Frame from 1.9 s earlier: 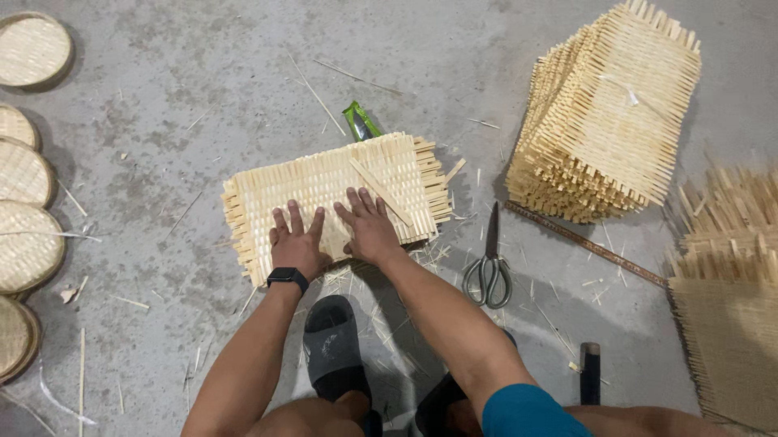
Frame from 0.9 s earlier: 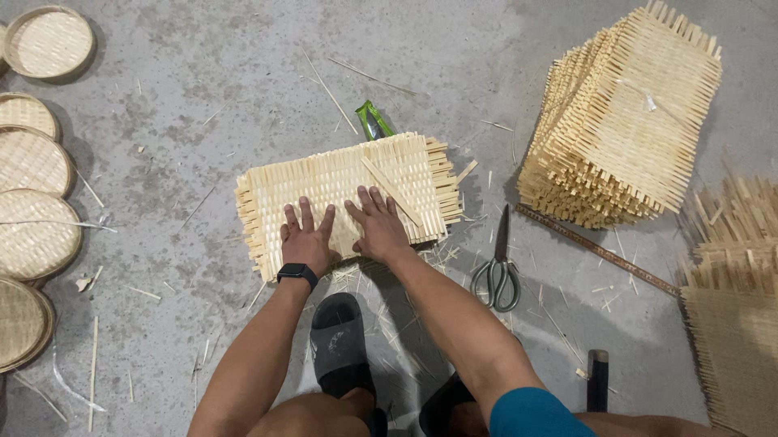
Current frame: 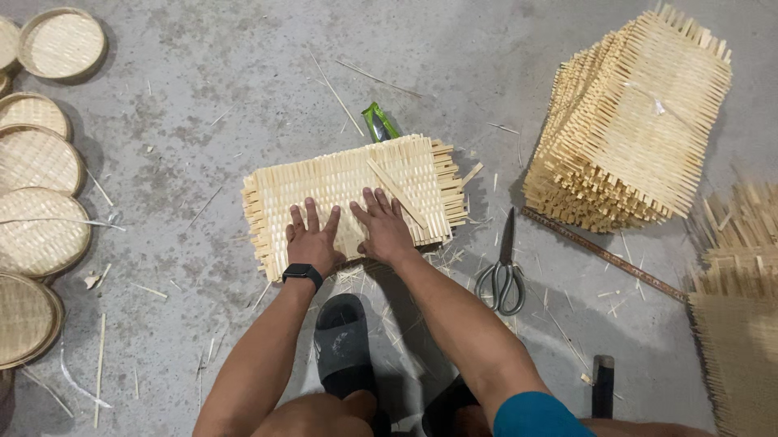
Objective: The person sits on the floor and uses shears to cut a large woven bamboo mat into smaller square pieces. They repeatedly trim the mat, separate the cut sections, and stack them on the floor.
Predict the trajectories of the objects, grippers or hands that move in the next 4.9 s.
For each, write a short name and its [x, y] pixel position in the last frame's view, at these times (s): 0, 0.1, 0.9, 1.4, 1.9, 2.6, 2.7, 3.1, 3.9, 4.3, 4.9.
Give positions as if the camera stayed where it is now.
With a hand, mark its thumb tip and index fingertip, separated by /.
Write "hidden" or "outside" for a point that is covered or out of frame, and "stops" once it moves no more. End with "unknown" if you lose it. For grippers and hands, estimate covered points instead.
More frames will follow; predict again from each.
left hand: [341, 260]/[337, 207] [341, 260]/[337, 207] [339, 261]/[337, 208] [340, 262]/[337, 209] [343, 258]/[339, 206] [343, 257]/[340, 205] [344, 257]/[340, 205] [345, 256]/[340, 203] [293, 250]/[262, 240] [293, 247]/[266, 243] [303, 241]/[284, 231]
right hand: [362, 251]/[352, 203] [362, 251]/[352, 204] [362, 251]/[351, 204] [362, 252]/[353, 205] [364, 248]/[353, 202] [365, 249]/[355, 201] [365, 248]/[355, 200] [365, 245]/[357, 198] [363, 249]/[355, 201] [366, 250]/[362, 210] [401, 210]/[413, 202]

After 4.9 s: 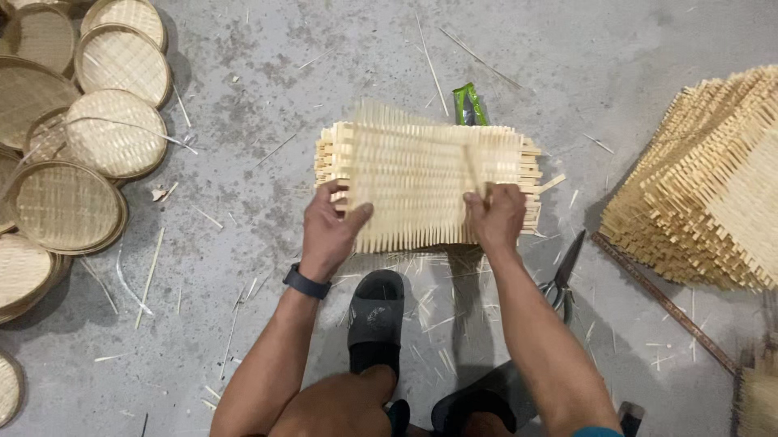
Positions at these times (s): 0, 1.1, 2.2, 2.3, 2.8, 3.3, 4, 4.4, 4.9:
flat bamboo measuring strip: [472, 172] [527, 244] [505, 242] [501, 244] [512, 263] [501, 250] [495, 247] stops
woven bamboo mat: [416, 180] [454, 186] [440, 181] [436, 181] [463, 187] [445, 181] [436, 182] stops
left hand: [368, 206]/[350, 189] [365, 207]/[344, 196] [357, 202]/[335, 188] [358, 200]/[340, 187] [379, 215]/[370, 191] [359, 197]/[336, 187] [359, 198]/[330, 182] [358, 199]/[332, 185] [360, 201]/[327, 178]
right hand: [469, 196]/[484, 192] [490, 225]/[504, 219] [478, 219]/[482, 227] [479, 222]/[479, 229] [503, 243]/[497, 238] [468, 224]/[476, 226] [462, 224]/[471, 227] stops

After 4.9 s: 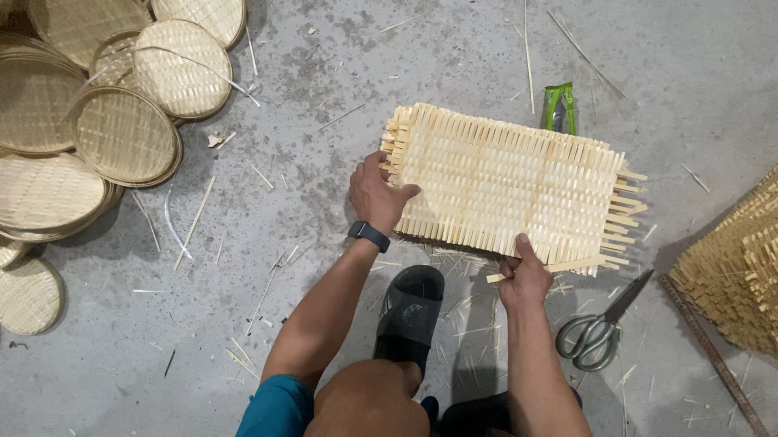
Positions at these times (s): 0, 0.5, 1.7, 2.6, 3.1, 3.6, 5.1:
large metal shears: [604, 322] [604, 322] [604, 322] [604, 322] [604, 322] [604, 322] [505, 370]
flat bamboo measuring strip: [547, 268] [546, 267] [544, 267] [543, 288] [475, 258] [413, 230] [414, 229]
woven bamboo mat: [506, 188] [505, 187] [504, 185] [500, 205] [476, 199] stops
left hand: [416, 190]/[385, 158] [412, 189]/[386, 151] [415, 186]/[383, 144] [380, 204]/[386, 189] [393, 231]/[388, 217] stops
right hand: [521, 237]/[530, 240] [520, 238]/[529, 240] [519, 236]/[525, 240] [528, 254]/[520, 248] [517, 290]/[519, 285] [415, 234]/[414, 227] [476, 364]/[469, 363]

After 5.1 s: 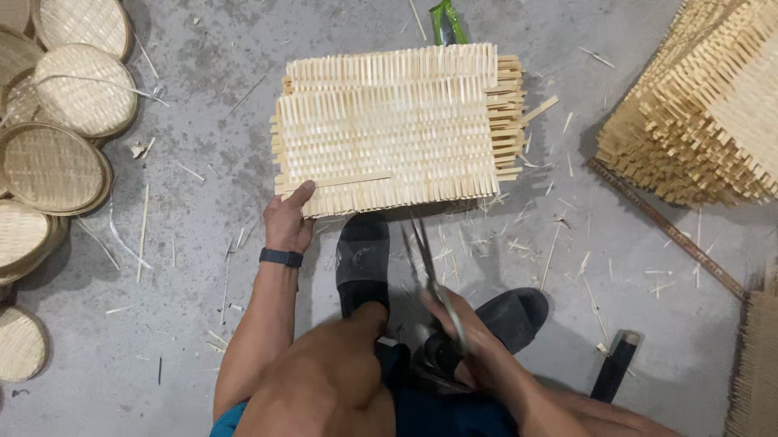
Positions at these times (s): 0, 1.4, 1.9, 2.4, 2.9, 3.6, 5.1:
large metal shears: [432, 282] [403, 233] [401, 230] [398, 222] [400, 216] [393, 219] [398, 200]
flat bamboo measuring strip: [334, 182] [337, 184] [334, 184] [331, 174] [337, 160] stops
woven bamboo mat: [387, 143] [386, 141] [374, 141] [376, 141] [374, 146] [371, 149] [368, 131]
left hand: [309, 187]/[305, 178] [358, 190]/[365, 186] [355, 190]/[361, 187] [358, 190]/[364, 189] [359, 174]/[364, 172] stops
right hand: [418, 291]/[426, 299] [393, 246]/[402, 261] [390, 238]/[402, 257] [388, 232]/[394, 243] [389, 225]/[395, 241] [382, 223]/[389, 244] [386, 208]/[392, 225]

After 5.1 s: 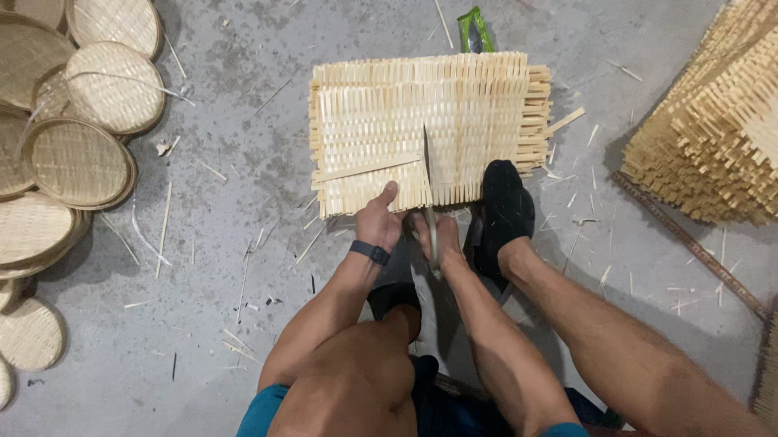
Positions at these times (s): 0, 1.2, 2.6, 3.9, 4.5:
large metal shears: [430, 209] [437, 185] [404, 227] [418, 240] [418, 240]
flat bamboo measuring strip: [367, 169] [364, 160] [275, 138] [485, 251] [466, 226]
woven bamboo mat: [422, 143] [427, 143] [468, 129] [468, 129] hidden
square woven bamboo piece: hidden hidden [301, 153] [422, 194] [474, 140]
left hand: [391, 186]/[393, 185] [393, 188]/[397, 182] [333, 207]/[332, 199] [367, 202]/[364, 192] [421, 147]/[413, 150]
right hand: [416, 216]/[421, 233] [435, 191]/[426, 208] [400, 254]/[420, 245] [467, 211]/[471, 193] [487, 176]/[488, 179]

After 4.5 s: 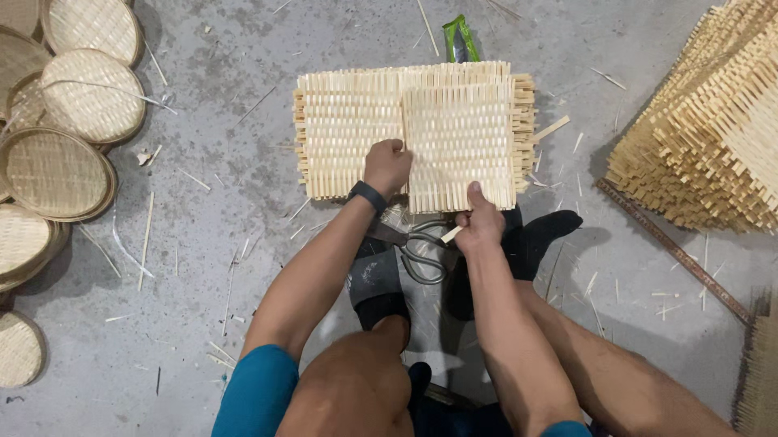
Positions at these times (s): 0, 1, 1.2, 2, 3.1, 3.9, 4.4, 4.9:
flat bamboo measuring strip: [453, 233] [440, 257] [437, 253] [447, 225] [426, 225] [415, 226] [359, 160] [353, 171]
square woven bamboo piece: [459, 148] [156, 314] [167, 336] [175, 329] stops
woven bamboo mat: [383, 119] [383, 119] [383, 119] [396, 132] [393, 131] [394, 128] [387, 129] [396, 132]
left hand: [408, 154]/[401, 156] [194, 334]/[194, 325] [195, 345]/[195, 335] [316, 172]/[294, 166] [320, 173]/[304, 165] [324, 168]/[309, 155] [327, 172]/[323, 150] [330, 167]/[330, 160]
right hand: [474, 182]/[476, 186] [428, 241]/[421, 252] [438, 241]/[425, 246] [439, 210]/[433, 216] [419, 212]/[416, 220] [415, 212]/[404, 220] [374, 157]/[374, 155] [369, 164]/[367, 175]

